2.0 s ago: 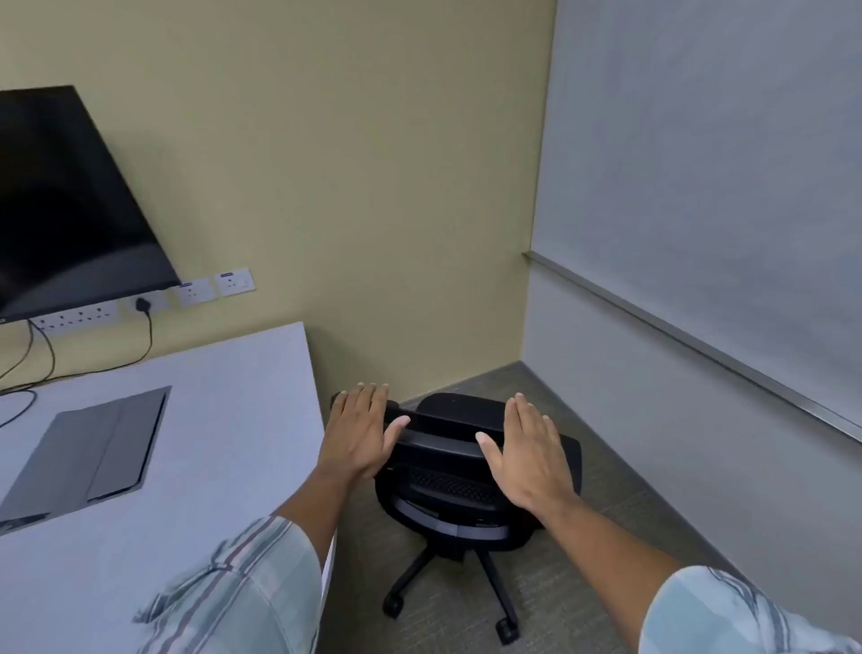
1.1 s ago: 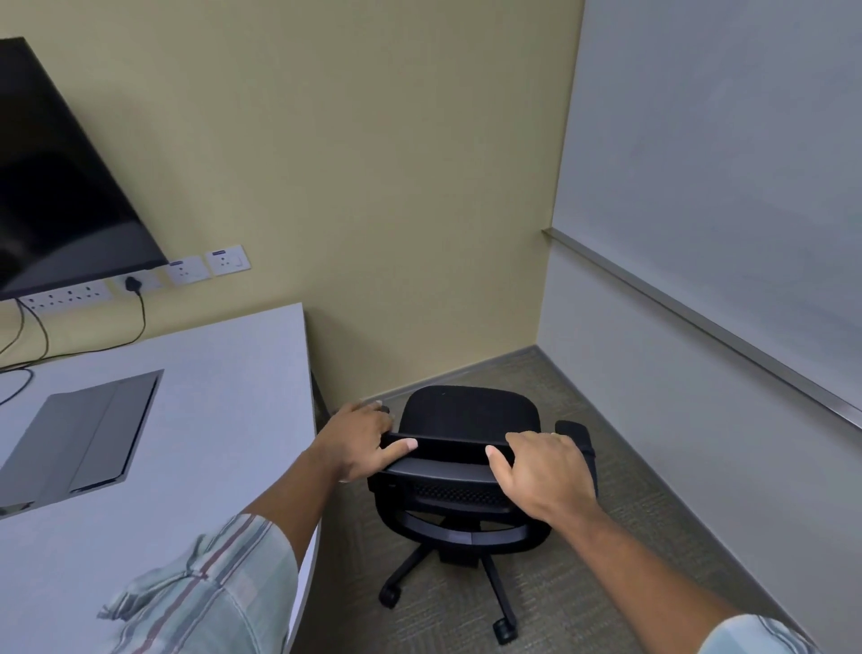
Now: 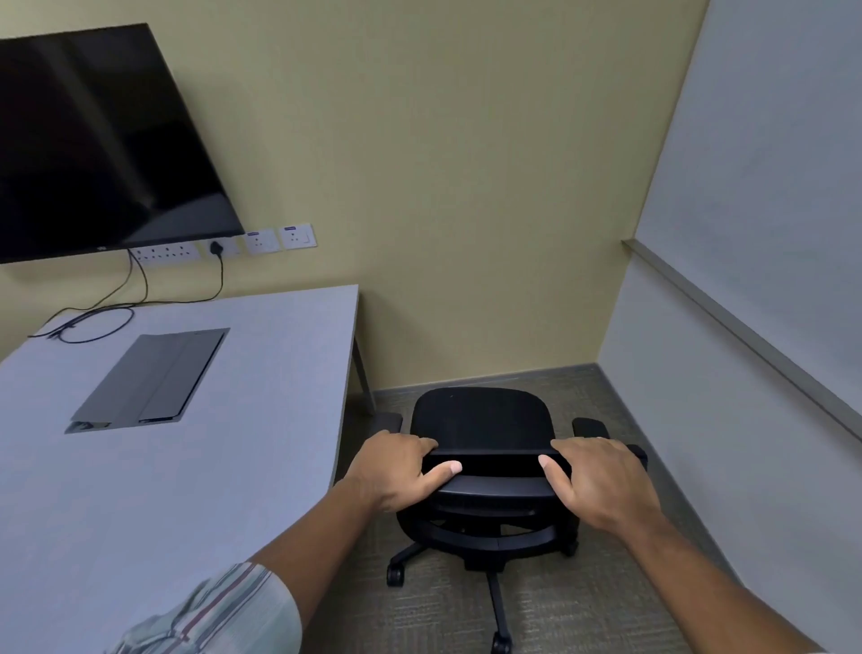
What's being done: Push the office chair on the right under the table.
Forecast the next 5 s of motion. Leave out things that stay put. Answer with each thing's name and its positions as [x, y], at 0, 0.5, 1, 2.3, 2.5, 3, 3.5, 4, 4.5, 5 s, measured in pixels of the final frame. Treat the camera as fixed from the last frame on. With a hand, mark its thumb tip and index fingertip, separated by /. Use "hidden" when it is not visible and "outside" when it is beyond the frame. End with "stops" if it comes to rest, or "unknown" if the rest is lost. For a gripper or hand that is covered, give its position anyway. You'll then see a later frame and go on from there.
black office chair: [485, 485] [482, 424] [479, 396] [462, 344] [452, 338] [443, 323] [444, 286] [441, 275] [434, 263] [431, 258]
left hand: [459, 459]/[437, 438] [470, 415]/[434, 421] [474, 401]/[440, 428] [476, 336]/[460, 375] [467, 327]/[451, 367] [458, 310]/[445, 347] [431, 292]/[425, 324] [414, 284]/[408, 315] [398, 283]/[396, 311] [388, 283]/[386, 312]
right hand: [544, 456]/[557, 449] [542, 406]/[547, 398] [532, 371]/[529, 368] [464, 306]/[455, 312] [456, 300]/[449, 307] [442, 284]/[429, 294] [420, 270]/[406, 277] [404, 258]/[390, 267] [395, 254]/[379, 263] [389, 250]/[372, 261]

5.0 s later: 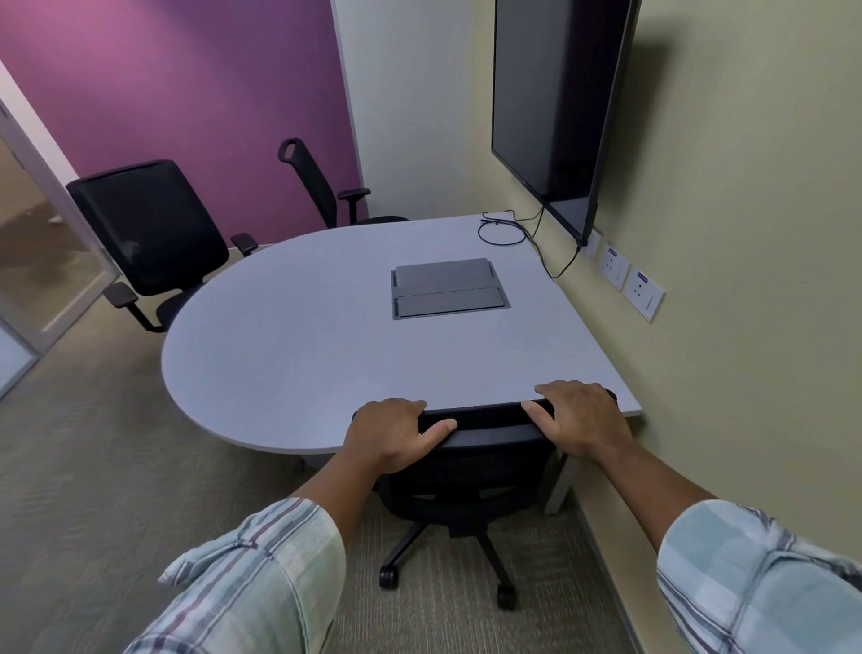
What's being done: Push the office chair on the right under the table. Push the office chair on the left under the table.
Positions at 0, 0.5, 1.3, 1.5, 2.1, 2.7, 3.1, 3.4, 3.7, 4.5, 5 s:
black office chair: [469, 472] [468, 468] [445, 421] stops
left hand: [451, 419]/[409, 432] [458, 412]/[417, 421] [305, 339]/[260, 287] [222, 324]/[173, 275] outside outside outside outside outside outside [43, 171]/[45, 154]
right hand: [523, 398]/[538, 387] [527, 397]/[543, 379] [384, 302]/[420, 259] [299, 287]/[342, 244] [16, 310]/[80, 267] outside outside outside outside/[2, 213] [32, 188]/[57, 174] [73, 175]/[100, 166]

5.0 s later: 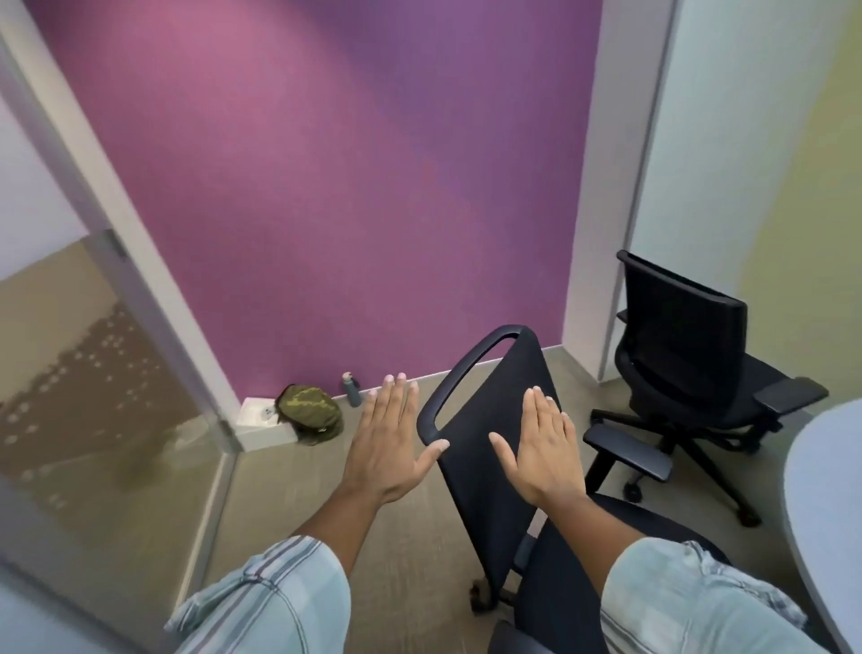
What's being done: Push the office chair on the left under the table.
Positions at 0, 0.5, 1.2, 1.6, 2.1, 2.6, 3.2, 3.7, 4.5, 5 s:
black office chair: [532, 519] [532, 519] [532, 519] [532, 519] [561, 513] [577, 539] [606, 589] [641, 633] outside outside
left hand: [444, 439]/[410, 382] [442, 366]/[432, 320] [513, 326]/[528, 293] [516, 339]/[545, 318] [496, 351]/[524, 357] [511, 362]/[536, 374] [530, 408]/[551, 419] [552, 448]/[588, 463] [533, 532]/[562, 530] [526, 618]/[567, 614]
right hand: [496, 431]/[531, 392] [491, 394]/[542, 377] [539, 361]/[588, 365] [515, 353]/[566, 372] [446, 365]/[500, 388] [460, 381]/[515, 413] [485, 437]/[545, 475] [515, 496]/[583, 551] [501, 617]/outside outside

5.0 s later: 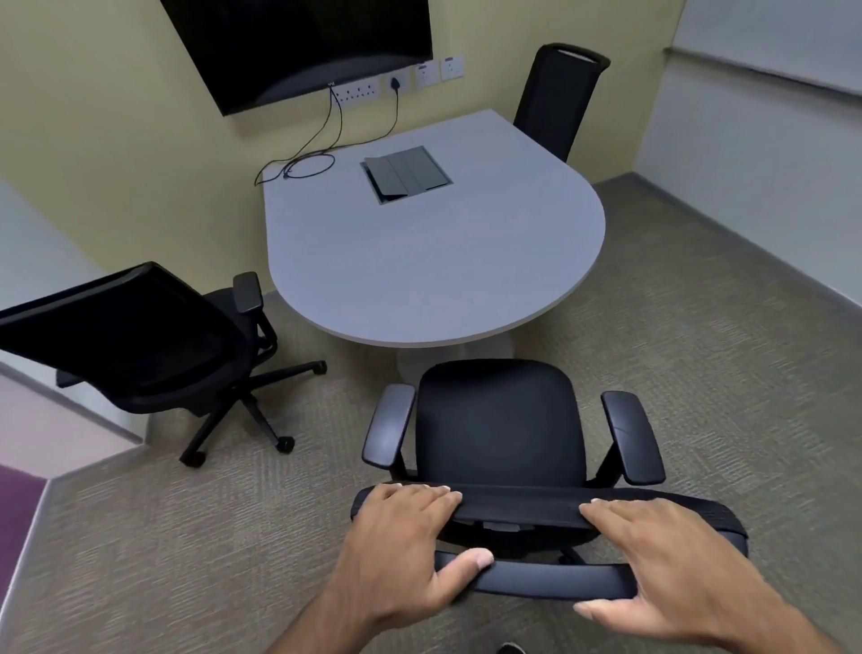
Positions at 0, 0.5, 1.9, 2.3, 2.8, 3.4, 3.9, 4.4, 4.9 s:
black office chair: [505, 499] [517, 476] [513, 453] [481, 450] [477, 436] [484, 421] [479, 410] [508, 429] [573, 447]
left hand: [483, 546]/[456, 505] [473, 487]/[451, 454] [471, 462]/[440, 448] [425, 452]/[406, 427] [455, 444]/[423, 424] [498, 426]/[449, 436] [487, 412]/[443, 401] [520, 452]/[475, 431] [590, 472]/[544, 439]
right hand: [576, 610]/[601, 534] [545, 565]/[584, 515] [552, 521]/[587, 488] [498, 512]/[541, 483] [529, 465]/[549, 420] [555, 394]/[564, 371] [555, 416]/[587, 376] [612, 457]/[642, 430] [705, 526]/[730, 492]

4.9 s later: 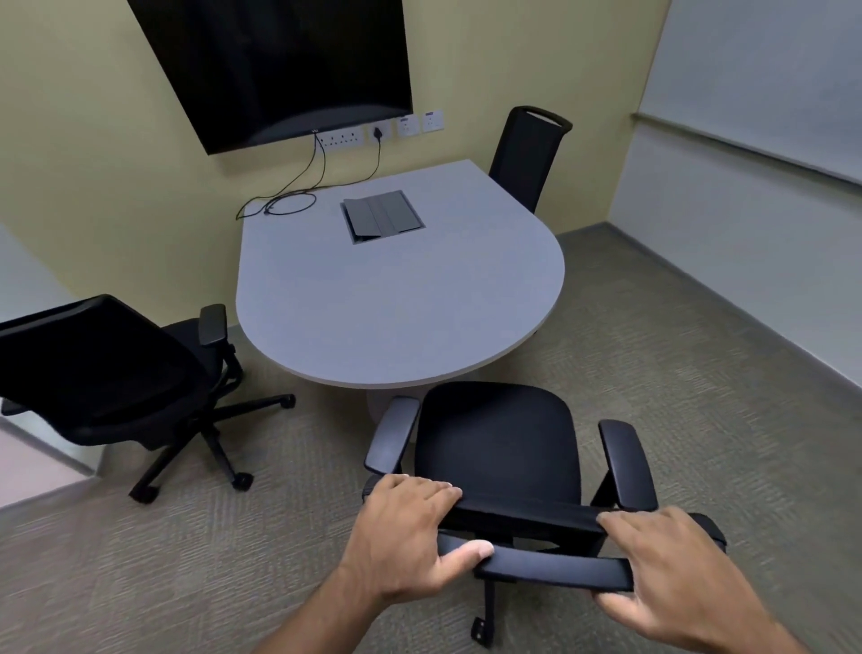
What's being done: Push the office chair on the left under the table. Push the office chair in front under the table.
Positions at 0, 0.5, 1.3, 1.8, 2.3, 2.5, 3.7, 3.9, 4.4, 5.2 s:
black office chair: [505, 502] [553, 507] [549, 465] [548, 474] [512, 478] [501, 473] [481, 437] [479, 440] [477, 443] [403, 422]
left hand: [486, 537]/[455, 498] [543, 514]/[501, 483] [547, 442]/[497, 439] [550, 465]/[502, 447] [513, 475]/[471, 454] [520, 479]/[473, 449] [538, 412]/[490, 441] [535, 410]/[486, 440] [541, 418]/[485, 437] [362, 404]/[291, 365]
right hand: [601, 597]/[625, 562] [664, 594]/[676, 550] [629, 486]/[656, 464] [633, 478]/[644, 448] [596, 485]/[617, 465] [597, 463]/[613, 453] [588, 374]/[595, 372] [586, 373]/[600, 377] [602, 386]/[610, 385] [433, 340]/[435, 283]

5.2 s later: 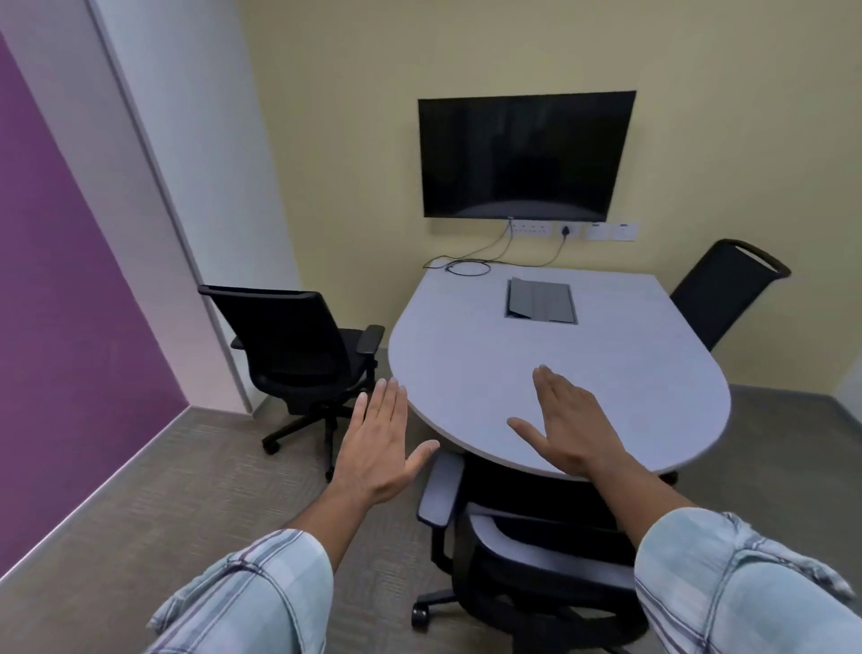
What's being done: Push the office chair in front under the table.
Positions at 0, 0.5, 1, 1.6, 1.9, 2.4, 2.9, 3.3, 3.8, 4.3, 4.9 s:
black office chair: [299, 353] [299, 353] [299, 353] [299, 353] [299, 353] [298, 352] [302, 351] [310, 347] [329, 341] [348, 328] [369, 326]
left hand: [433, 440]/[397, 385] [274, 369]/[250, 329] [212, 338]/[187, 307] [211, 290]/[199, 275] [220, 279]/[215, 266] [229, 284]/[235, 286] [232, 282]/[239, 290] [236, 278]/[248, 283] [261, 268]/[264, 278] [292, 254]/[297, 264] [321, 247]/[330, 254]
right hand: [514, 415]/[539, 369] [340, 339]/[374, 310] [251, 314]/[282, 289] [245, 279]/[273, 266] [249, 278]/[279, 262] [247, 296]/[282, 283] [246, 295]/[282, 299] [245, 292]/[285, 298] [262, 281]/[292, 290] [284, 266]/[311, 281] [301, 252]/[326, 267]

